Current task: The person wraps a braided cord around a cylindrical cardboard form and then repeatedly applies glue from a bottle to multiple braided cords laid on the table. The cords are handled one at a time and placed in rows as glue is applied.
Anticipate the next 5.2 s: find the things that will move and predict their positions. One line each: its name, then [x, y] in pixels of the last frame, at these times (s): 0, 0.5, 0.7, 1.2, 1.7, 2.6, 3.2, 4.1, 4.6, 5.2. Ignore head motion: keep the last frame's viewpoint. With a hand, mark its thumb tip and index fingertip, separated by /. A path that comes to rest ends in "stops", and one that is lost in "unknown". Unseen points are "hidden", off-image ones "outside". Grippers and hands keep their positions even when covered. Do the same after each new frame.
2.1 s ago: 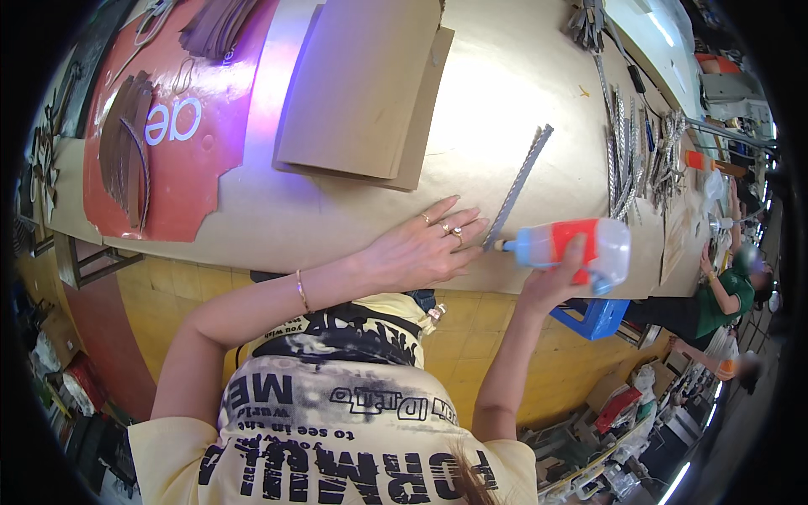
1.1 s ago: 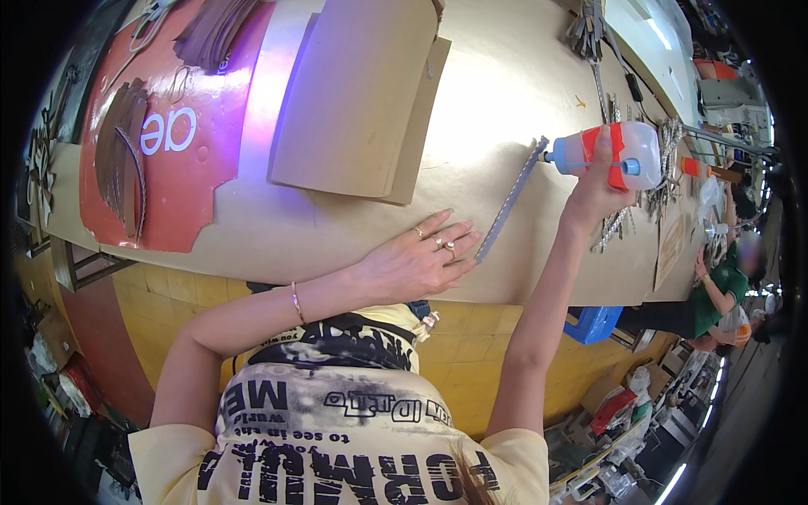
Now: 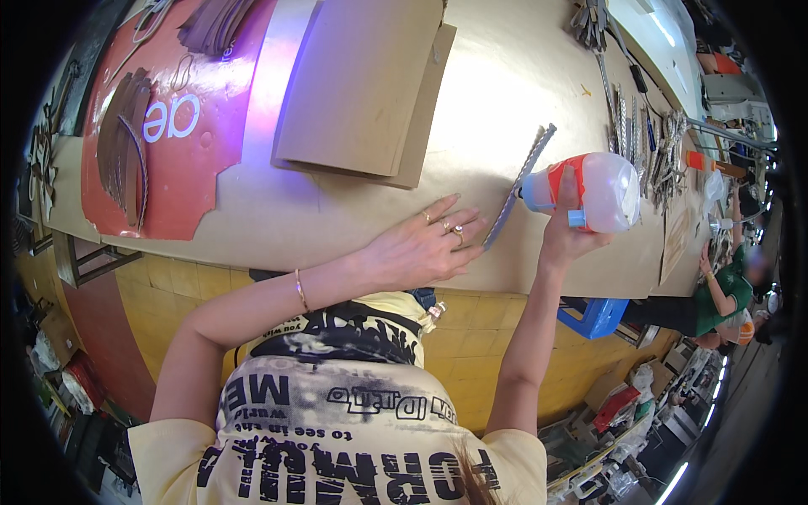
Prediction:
glue bottle with red label and blue cap: [579, 191] [564, 233] [557, 248] [590, 212] [584, 194] [584, 267] [575, 263] [574, 269] [581, 272] [584, 238]
flat gray braided cord: [519, 184] [519, 183] [520, 182] [521, 184] [520, 185] [530, 163] [515, 49] [507, 65] stops
left hand: [461, 272]/[476, 245] [461, 271]/[477, 246] [461, 272]/[476, 247] [462, 270]/[476, 245] [460, 271]/[476, 245] [506, 187]/[527, 153] [533, 71]/[542, 48] [453, 237]/[446, 227] [469, 242]/[470, 215] [474, 215]/[477, 217]
right hand: [559, 169]/[585, 171] [547, 211]/[570, 208] [536, 228]/[571, 224] [584, 192]/[597, 192] [571, 173]/[589, 176] [604, 272]/[592, 252] [591, 269]/[580, 244] [590, 277]/[579, 249] [599, 275]/[589, 247] [590, 219]/[626, 230]

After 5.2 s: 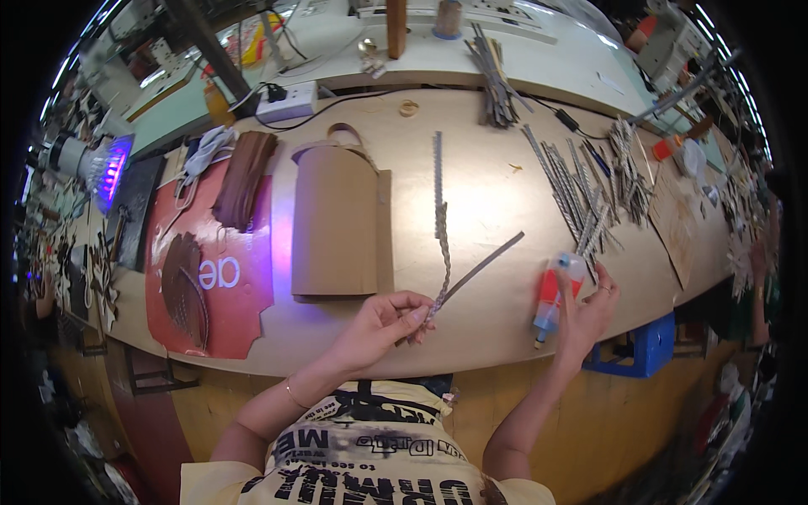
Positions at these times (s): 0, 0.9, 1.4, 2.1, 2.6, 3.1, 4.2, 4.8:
glue bottle with red label and blue cap: [555, 293] [576, 300] stops
flat gray braided cord: [442, 288] [441, 358] [457, 312] [447, 284] [449, 284] [448, 284] [442, 282] [446, 289]
left hand: [426, 310]/[436, 311] [401, 358]/[413, 350] [427, 299]/[432, 282] [438, 334]/[454, 307] [441, 335]/[459, 308] [442, 334]/[449, 305] [435, 339]/[456, 304] [436, 343]/[462, 315]
right hand: [556, 274]/[598, 265] [472, 365]/[476, 341] [463, 337]/[476, 336] [476, 314]/[482, 339] [479, 309]/[481, 333] [478, 314]/[482, 337] [470, 317]/[473, 336] [479, 337]/[481, 357]

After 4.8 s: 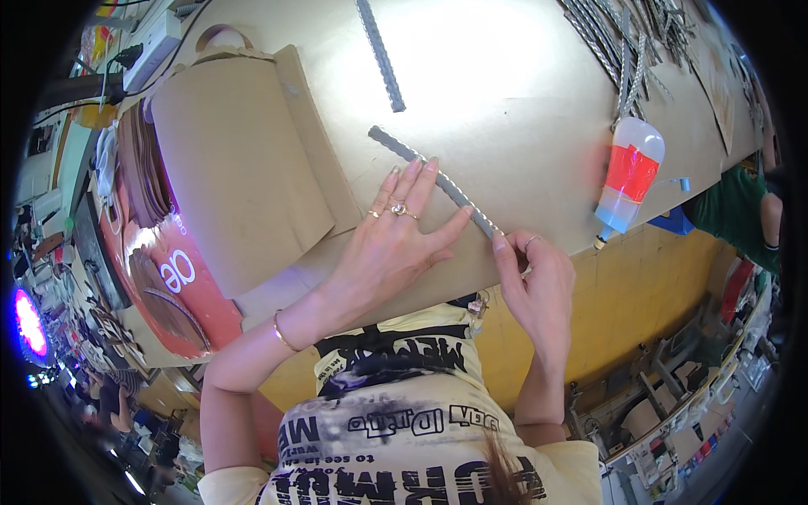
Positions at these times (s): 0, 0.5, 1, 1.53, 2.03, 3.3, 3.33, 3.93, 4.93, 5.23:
glue bottle with red label and blue cap: [630, 175] [630, 175] [630, 175] [630, 175] [630, 175] [630, 175] [630, 175] [630, 175] [626, 172] [642, 187]
flat gray braided cord: [438, 177] [435, 176] [441, 179] [441, 179] [440, 179] [439, 192] [440, 192] [430, 174] [495, 205] [486, 187]
left hand: [444, 253]/[470, 210] [444, 249]/[473, 211] [430, 251]/[477, 220] [427, 251]/[480, 220] [438, 255]/[486, 225] [438, 242]/[440, 181] [438, 243]/[441, 183] [442, 232]/[439, 171] [500, 230]/[489, 145] [485, 206]/[492, 128]
right hand: [501, 238]/[508, 263] [501, 235]/[507, 257] [505, 242]/[511, 258] [514, 239]/[511, 249] [510, 239]/[512, 252] [478, 277]/[518, 250] [479, 279]/[518, 252] [440, 265]/[476, 227] [608, 169]/[620, 170] [618, 188]/[629, 144]

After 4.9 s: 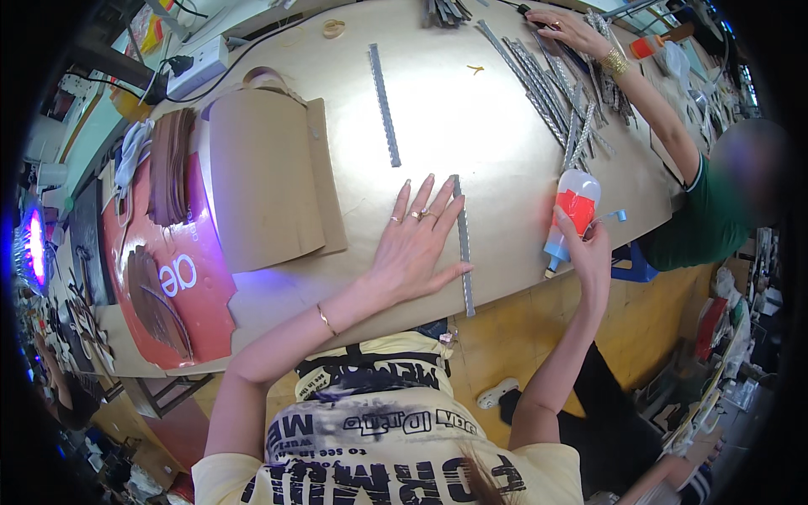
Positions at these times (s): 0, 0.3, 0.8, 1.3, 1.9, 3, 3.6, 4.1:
glue bottle with red label and blue cap: [572, 216] [577, 217] [530, 127] [525, 129] [531, 143] [546, 146] [520, 131] [521, 158]
flat gray braided cord: [463, 245] [456, 230] [459, 232] [458, 231] [458, 231] [460, 229] stops
left hand: [467, 266]/[460, 197] [455, 246]/[463, 185] [463, 249]/[463, 199] unknown
right hand: [557, 215]/[570, 219] [558, 221]/[570, 190] [498, 131]/[523, 115] [497, 131]/[521, 114] [511, 139]/[530, 130] [524, 137]/[544, 128] [489, 124]/[514, 112] [490, 153]/[519, 133]

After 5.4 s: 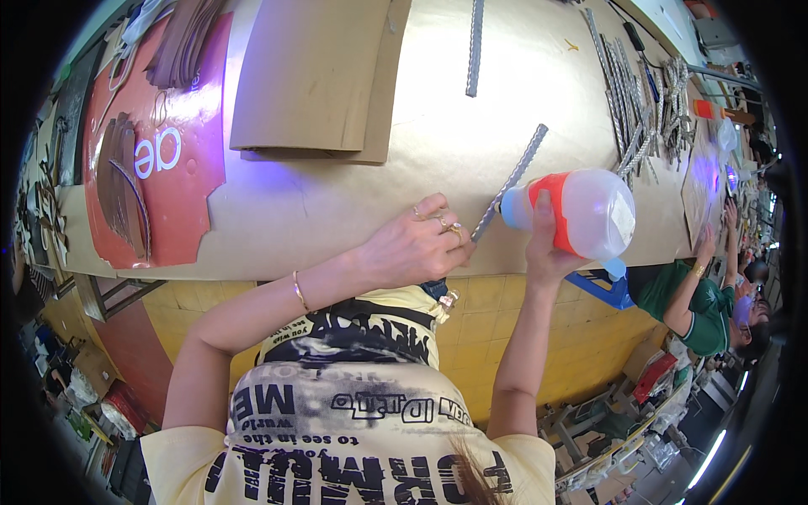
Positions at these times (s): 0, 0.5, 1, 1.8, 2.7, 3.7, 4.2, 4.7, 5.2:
glue bottle with red label and blue cap: [568, 212] [552, 242] [548, 248] [637, 180] [619, 138] [556, 218] [599, 244] [589, 241] [584, 244]
flat gray braided cord: [508, 188] [509, 188] [510, 191] [527, 166] [519, 174] [527, 162] [533, 160] [515, 52] [503, 26]
left hand: [459, 260]/[463, 248] [447, 256]/[449, 254] [449, 250]/[442, 249] [482, 230]/[488, 193] [471, 226]/[476, 206] [469, 225]/[474, 203] [510, 195]/[530, 136] [498, 70]/[513, 18] [603, 134]/[617, 133]
right hand: [535, 192]/[576, 183] [508, 225]/[538, 212] [536, 236]/[563, 222] [629, 152]/[631, 153] [598, 117]/[616, 119] [521, 202]/[544, 191] [617, 249]/[607, 222] [605, 248]/[596, 217] [601, 257]/[591, 215]

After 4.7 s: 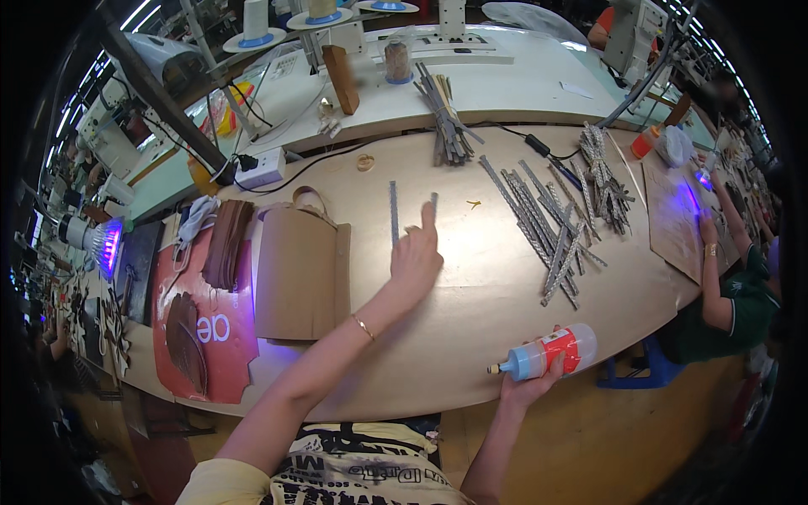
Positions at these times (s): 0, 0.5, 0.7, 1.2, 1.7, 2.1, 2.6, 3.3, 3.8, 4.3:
glue bottle with red label and blue cap: [552, 353] [548, 358] [548, 357] [551, 358] [571, 310] [567, 304] [559, 299] [518, 256] [513, 255] [508, 256]
flat gray braided cord: [428, 235] [414, 219] stops
flat gray braided cord: hidden hidden [557, 241] [444, 326] [441, 338] [446, 341] [444, 343] [450, 332] stops
left hand: [427, 252]/[424, 205] [534, 257]/[547, 248] [542, 266]/[556, 264] [416, 366]/[441, 352] [455, 313]/[463, 286] [458, 311]/[468, 285] [456, 312]/[469, 282] [460, 327]/[464, 301] stops
right hand: [565, 352]/[557, 329] [566, 361]/[552, 330] [565, 361]/[550, 329] [572, 360]/[555, 328] [569, 306]/[579, 293] [569, 298]/[572, 288] [560, 290]/[566, 283] [492, 252]/[514, 243] [489, 251]/[507, 241] [484, 252]/[505, 242]

